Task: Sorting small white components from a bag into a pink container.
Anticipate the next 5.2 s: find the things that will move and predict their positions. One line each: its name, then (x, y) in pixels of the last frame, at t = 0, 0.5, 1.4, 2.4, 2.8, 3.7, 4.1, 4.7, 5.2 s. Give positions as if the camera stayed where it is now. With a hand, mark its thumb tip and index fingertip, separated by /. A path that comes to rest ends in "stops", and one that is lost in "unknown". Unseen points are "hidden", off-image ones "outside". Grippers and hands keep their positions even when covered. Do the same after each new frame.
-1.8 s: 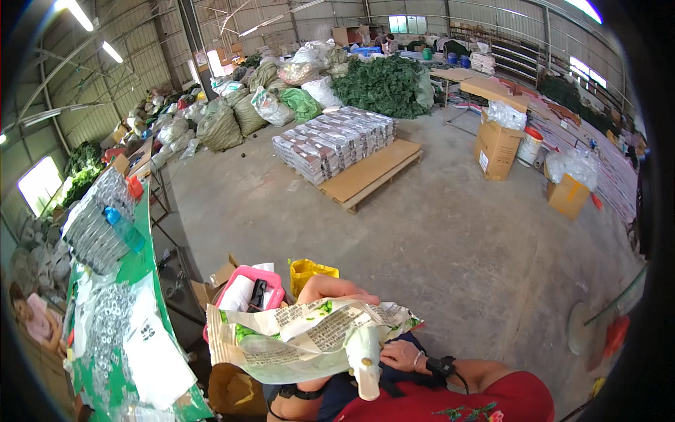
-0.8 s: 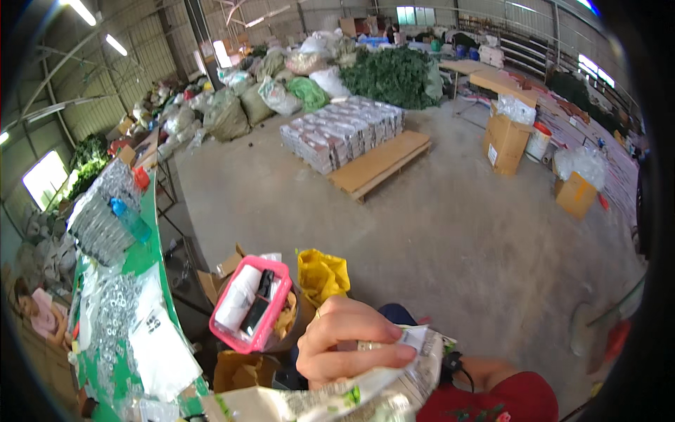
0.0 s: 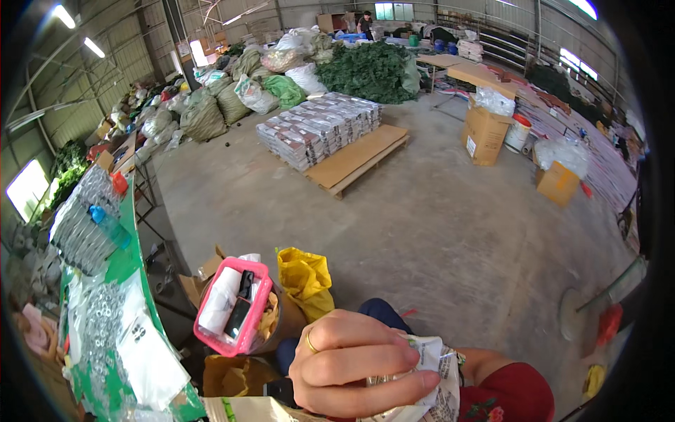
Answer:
popsicle in cream and green wrapper: (401, 411) (347, 372) (327, 243) (327, 353) (327, 353) (335, 363) (369, 395) (409, 404) (414, 399)
left hand: (421, 371)/(430, 364) (412, 341)/(409, 321) (345, 258)/(346, 247) (367, 318)/(356, 295) (369, 323)/(360, 292) (374, 331)/(368, 304) (400, 363)/(393, 347) (435, 376)/(440, 367) (431, 381)/(450, 366)

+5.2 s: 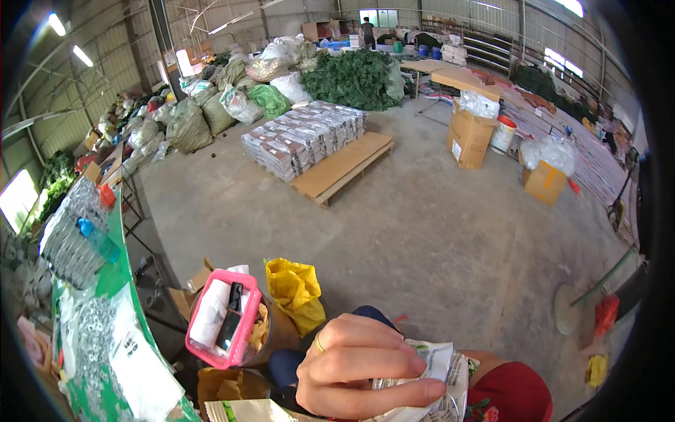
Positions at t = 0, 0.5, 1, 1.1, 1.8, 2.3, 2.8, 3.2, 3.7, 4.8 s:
popsicle in cream and green wrapper: (406, 411) (386, 404) (351, 368) (340, 359) (334, 272) (331, 254) (311, 323) (341, 382) (376, 391) (373, 373)
left hand: (423, 392)/(441, 378) (411, 371)/(421, 357) (391, 343)/(390, 314) (388, 335)/(384, 305) (350, 284)/(347, 276) (349, 271)/(349, 260) (313, 301)/(308, 288) (362, 348)/(352, 318) (400, 353)/(406, 336) (382, 336)/(375, 322)

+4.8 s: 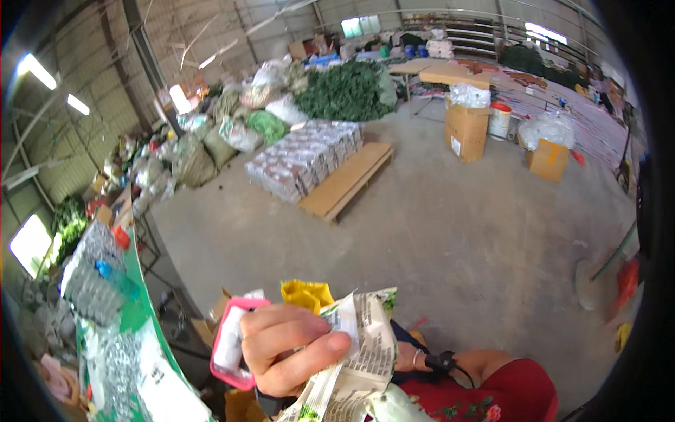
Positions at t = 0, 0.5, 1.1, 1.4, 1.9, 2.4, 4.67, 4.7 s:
popsicle in cream and green wrapper: (353, 380) (393, 300) (388, 226) (389, 226) (374, 231) (340, 245) (307, 250) (305, 253)
left hand: (364, 345)/(346, 334) (423, 268)/(417, 241) (405, 233)/(393, 214) (405, 236)/(397, 218) (388, 239)/(387, 230) (354, 252)/(352, 242) (322, 252)/(325, 254) (319, 254)/(322, 251)
right hand: (381, 363)/(382, 363) (364, 373)/(358, 366) (353, 380)/(354, 378) (352, 382)/(354, 382) (358, 384)/(359, 383) (366, 380)/(363, 379) (366, 376)/(369, 374) (366, 377)/(369, 375)

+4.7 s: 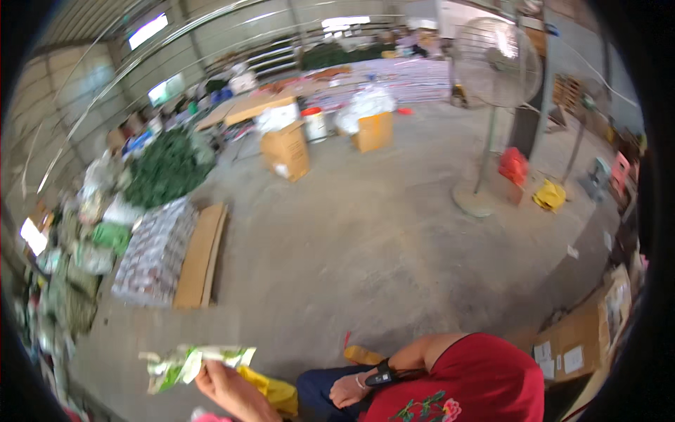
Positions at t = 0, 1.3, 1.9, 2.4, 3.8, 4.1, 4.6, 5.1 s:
popsicle in cream and green wrapper: (195, 362) outside outside outside outside outside outside outside
left hand: (206, 356)/(207, 352) outside outside outside outside/(260, 407) outside outside outside
right hand: (342, 408)/(344, 404) (347, 388)/(346, 386) (347, 388)/(347, 387) (346, 391)/(345, 389) (346, 386)/(345, 385) (349, 384)/(340, 380) (351, 385)/(345, 380) (348, 387)/(346, 384)

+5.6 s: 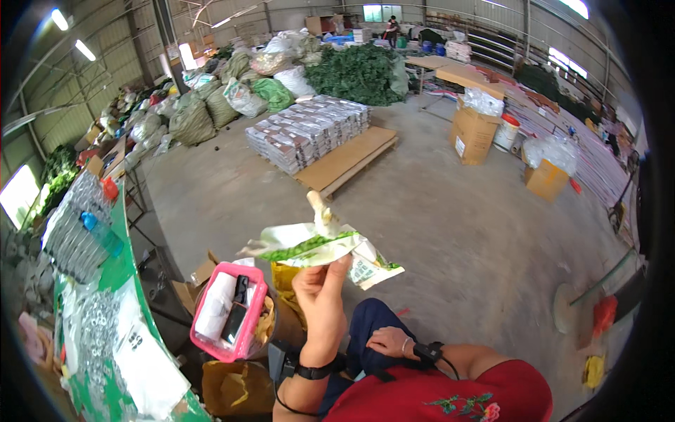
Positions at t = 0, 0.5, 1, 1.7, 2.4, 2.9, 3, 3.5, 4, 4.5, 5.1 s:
popsicle in cream and green wrapper: (327, 245) (327, 246) (319, 290) (341, 351) (337, 344) (348, 340) (348, 345) (345, 348) (339, 326) (340, 357) (335, 361)
left hand: (343, 259)/(342, 249) (347, 261)/(347, 250) (364, 290)/(364, 288) (395, 378)/(417, 349) (402, 345)/(402, 336) (404, 357)/(422, 325) (403, 353)/(419, 322) (405, 347)/(414, 321) (400, 335)/(396, 304) (399, 332)/(398, 307) (390, 331)/(390, 305)

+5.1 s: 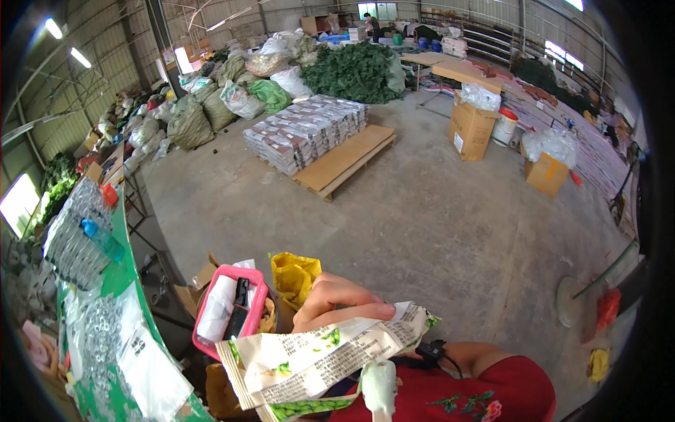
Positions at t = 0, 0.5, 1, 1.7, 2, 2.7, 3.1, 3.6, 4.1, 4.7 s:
popsicle in cream and green wrapper: (332, 364) (333, 368) (334, 374) (340, 405) (342, 416) (300, 279) (302, 320) (336, 410) (335, 400) (307, 275)
left hand: (388, 333)/(388, 307) (386, 339)/(387, 314) (387, 344)/(385, 319) (393, 375)/(398, 363) (402, 373)/(398, 364) (329, 277)/(325, 266) (351, 300)/(350, 298) (417, 388)/(428, 379) (405, 376)/(416, 362) (339, 282)/(338, 268)
right hand: (373, 346)/(374, 342) (372, 346)/(373, 344) (376, 348)/(378, 345) (374, 355)/(372, 350) (369, 359)/(366, 352) (376, 347)/(375, 347) (377, 345)/(376, 343) (384, 349)/(382, 345) (387, 352)/(388, 352) (376, 347)/(375, 346)

